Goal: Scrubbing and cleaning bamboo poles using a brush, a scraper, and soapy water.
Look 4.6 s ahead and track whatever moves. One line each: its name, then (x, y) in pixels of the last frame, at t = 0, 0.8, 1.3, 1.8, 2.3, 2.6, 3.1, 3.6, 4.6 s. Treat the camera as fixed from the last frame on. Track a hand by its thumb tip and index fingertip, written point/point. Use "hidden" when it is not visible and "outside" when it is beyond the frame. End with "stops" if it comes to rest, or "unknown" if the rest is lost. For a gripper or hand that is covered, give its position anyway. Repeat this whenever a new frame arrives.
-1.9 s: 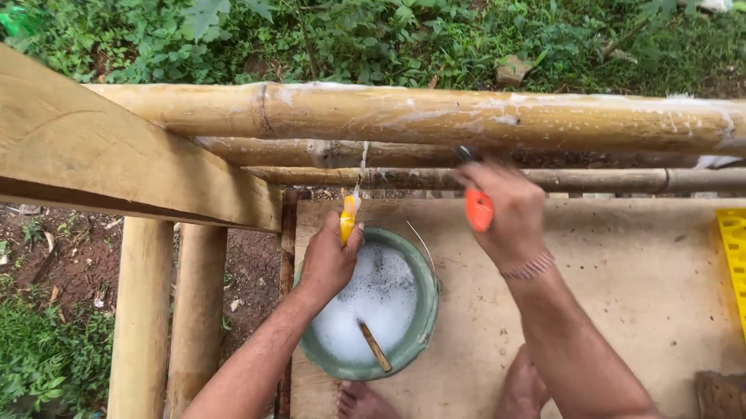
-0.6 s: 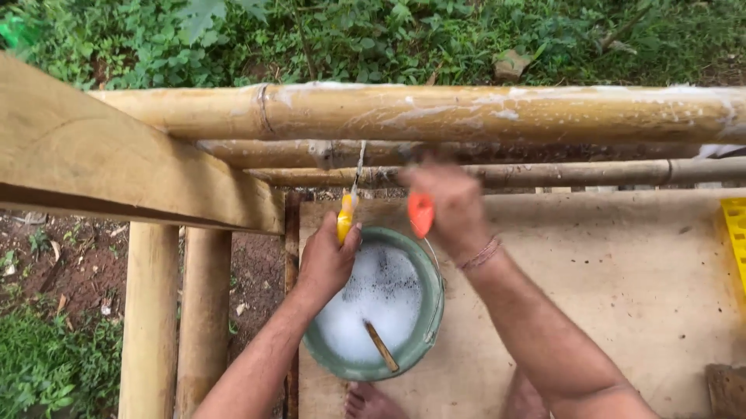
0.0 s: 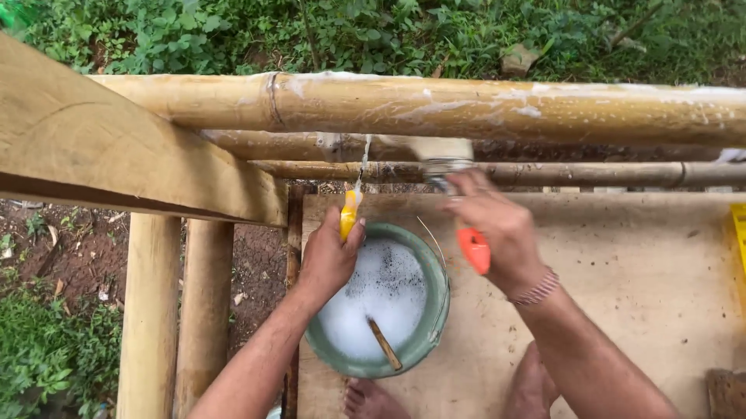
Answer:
paintbrush with orange-tipped handle: (456, 200) (432, 203) (468, 205) (482, 201) (451, 197) (527, 208) (530, 192) (514, 194) (519, 180)
curved scraper with yellow handle: (354, 194) (357, 197) (362, 197) (361, 199) (360, 197) (360, 197) (358, 198) (352, 192) (332, 191)
left hand: (367, 225)/(355, 230) (367, 226)/(355, 232) (369, 226)/(357, 232) (371, 227)/(357, 233) (370, 227)/(359, 230) (369, 227)/(356, 232) (367, 227)/(355, 232) (363, 224)/(351, 232) (343, 223)/(333, 229)
right hand: (444, 204)/(436, 205) (416, 209)/(415, 192) (455, 216)/(454, 210) (465, 187)/(465, 187) (437, 203)/(435, 194) (508, 203)/(516, 191) (528, 184)/(537, 188) (502, 183)/(514, 186) (502, 168)/(514, 170)

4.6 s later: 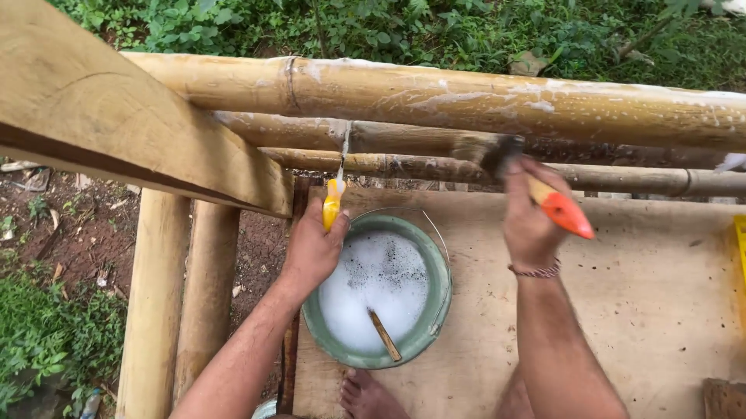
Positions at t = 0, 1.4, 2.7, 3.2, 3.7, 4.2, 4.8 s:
paintbrush with orange-tipped handle: (522, 179) (411, 180) (515, 192) (489, 192) (423, 180) (385, 184) (430, 191)
curved scraper with yellow handle: (337, 184) (331, 186) (336, 191) (339, 190) (330, 186) stops
right hand: (506, 167)/(518, 169) (394, 181)/(396, 181) (502, 181)/(516, 193) (478, 182)/(493, 189) (411, 177)/(417, 184) (376, 184)/(378, 183) (425, 193)/(422, 190)

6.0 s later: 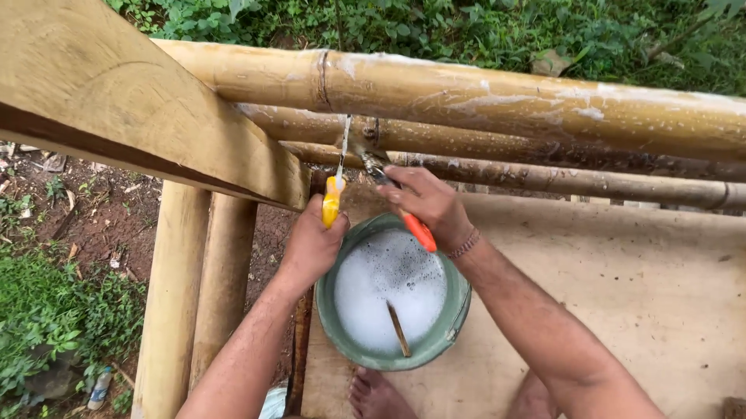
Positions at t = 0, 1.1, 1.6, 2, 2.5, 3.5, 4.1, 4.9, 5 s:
paintbrush with orange-tipped handle: (392, 193) (468, 180) (485, 175) (483, 166) (478, 163) (443, 178) (450, 190) (403, 195) (428, 195)
right hand: (385, 191)/(382, 190) (454, 171)/(458, 174) (471, 168)/(481, 169) (464, 157)/(476, 155) (460, 157)/(471, 155) (433, 180)/(435, 178) (437, 199)/(436, 200) (393, 190)/(385, 189) (426, 198)/(421, 197)

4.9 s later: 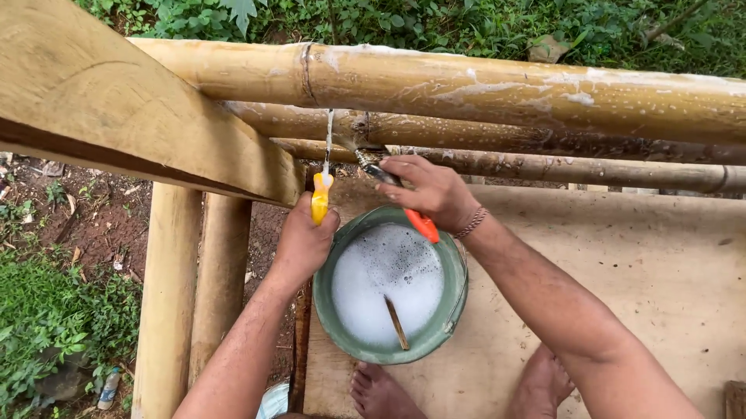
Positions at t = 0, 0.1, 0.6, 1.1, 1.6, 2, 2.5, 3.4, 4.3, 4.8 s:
paintbrush with orange-tipped handle: (396, 190) (421, 190) (465, 167) (496, 226) (410, 259) (432, 252) (545, 253) (597, 246) outside outside
curved scraper with yellow handle: (324, 177) (327, 176) (359, 178) (396, 174) (312, 227) (344, 241) (463, 252) (462, 238) (469, 180) (463, 185)
green bucket of soapy water: (389, 285) (389, 285) (389, 285) (389, 285) (364, 280) (385, 279) (499, 286) stops
left hand: (339, 216)/(328, 213) (341, 216)/(331, 213) (362, 218)/(350, 218) (385, 216)/(376, 207) (303, 267)/(298, 240) (331, 280)/(324, 256) (452, 295)/(439, 268) (445, 268)/(437, 262) (489, 228)/(473, 218) (482, 228)/(468, 220)
right hand: (387, 185)/(378, 185) (419, 192)/(414, 191) (447, 162)/(452, 160) (474, 224)/(475, 219) (407, 265)/(402, 262) (428, 255)/(426, 253) (541, 258)/(537, 245) (587, 259)/(583, 252) outside outside

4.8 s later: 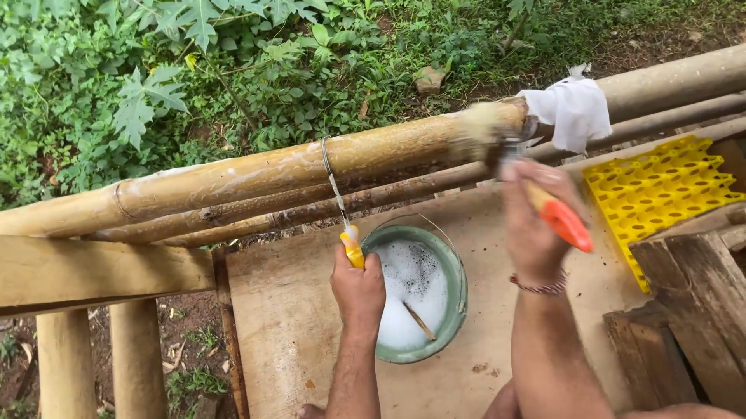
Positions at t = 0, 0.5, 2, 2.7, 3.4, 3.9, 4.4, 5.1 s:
paintbrush with orange-tipped handle: (522, 177) (489, 203) (482, 201) (458, 207) (417, 220) (399, 220) (399, 215) (515, 176)
right hand: (505, 164)/(512, 168) (476, 197)/(473, 197) (472, 198)/(468, 204) (435, 205)/(433, 211) (399, 224)/(400, 229) (385, 227)/(385, 229) (378, 219)/(378, 214) (501, 162)/(499, 158)

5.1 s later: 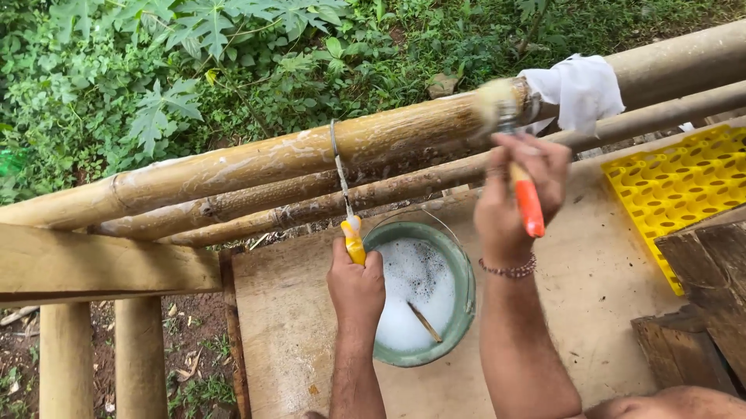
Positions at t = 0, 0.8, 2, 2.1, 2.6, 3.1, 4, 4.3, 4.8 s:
paintbrush with orange-tipped handle: (513, 157) (397, 208) (389, 230) (413, 221) (399, 255) (415, 196) (475, 181) (426, 201) (462, 198)
curved scraper with yellow handle: (351, 218) (349, 217) (332, 257) (343, 257) (365, 240) (341, 236) (347, 229) (357, 220) (383, 211)
left hand: (371, 256)/(363, 249) (372, 254)/(363, 251) (358, 267)/(355, 272) (367, 270)/(363, 276) (379, 270)/(369, 264) (364, 267)/(356, 265) (368, 260)/(360, 255) (377, 251)/(362, 243) (401, 244)/(380, 230)
right hand: (497, 142)/(495, 138) (378, 207)/(375, 207) (376, 237)/(374, 231) (399, 215)/(396, 215) (402, 270)/(406, 266) (393, 189)/(400, 188) (460, 171)/(466, 172) (409, 188)/(411, 189) (448, 181)/(455, 182)

